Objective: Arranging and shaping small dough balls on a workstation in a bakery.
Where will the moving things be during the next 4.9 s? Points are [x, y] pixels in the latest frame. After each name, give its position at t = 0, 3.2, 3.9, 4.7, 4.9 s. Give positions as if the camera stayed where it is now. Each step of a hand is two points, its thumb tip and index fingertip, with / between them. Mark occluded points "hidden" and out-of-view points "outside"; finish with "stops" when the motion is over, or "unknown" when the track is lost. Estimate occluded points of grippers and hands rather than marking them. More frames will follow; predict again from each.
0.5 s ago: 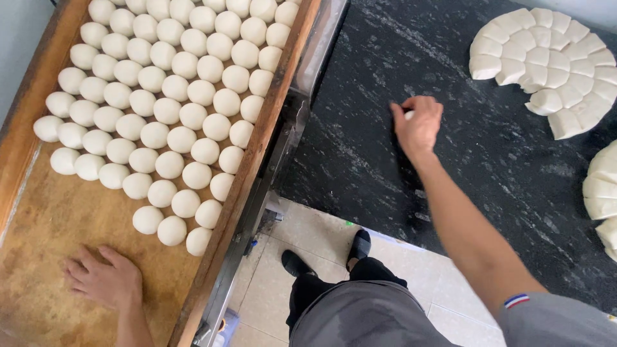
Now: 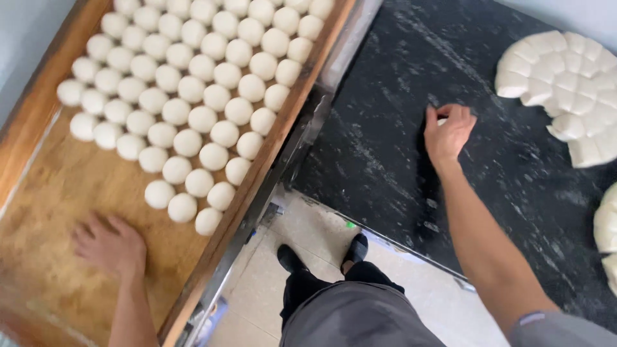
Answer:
small white dough ball: [443, 122] hidden [418, 169] [442, 115] [418, 142]
left hand: [117, 219]/[92, 216] [124, 234]/[105, 228] [120, 226]/[98, 222] stops
right hand: [432, 117]/[439, 120] [440, 120]/[455, 129] [404, 164]/[414, 164] [427, 104]/[440, 107] [405, 139]/[417, 140]

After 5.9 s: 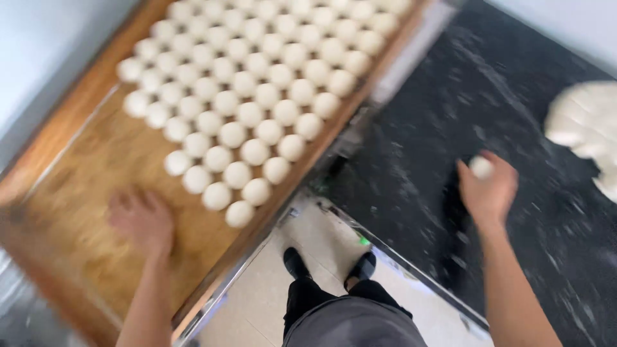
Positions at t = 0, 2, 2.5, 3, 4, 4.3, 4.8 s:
small white dough ball: [481, 168] hidden hidden [132, 93] stops
small white dough piece: [608, 185] [608, 185] [598, 193] [465, 187] [445, 186] [418, 179] [425, 176]
right hand: [461, 165]/[484, 155] outside [616, 184]/[616, 192] [454, 176]/[468, 169] [433, 177]/[444, 177] [405, 171]/[415, 173] [415, 166]/[425, 169]

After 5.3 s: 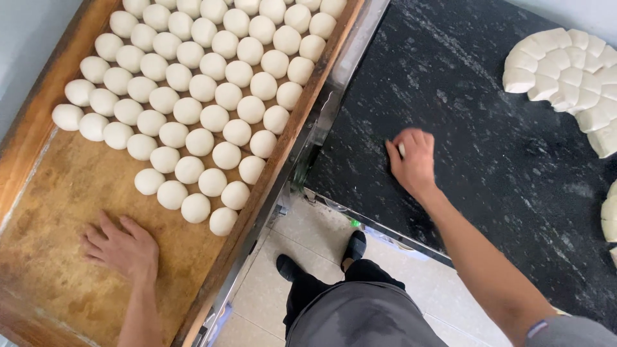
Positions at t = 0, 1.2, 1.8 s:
small white dough piece: [403, 149] [231, 220] [223, 234]
left hand: [126, 218]/[102, 212] [132, 211]/[109, 205] [144, 213]/[122, 209]
right hand: [391, 139]/[401, 138] [200, 257]/[179, 238] [406, 105]/[405, 96]

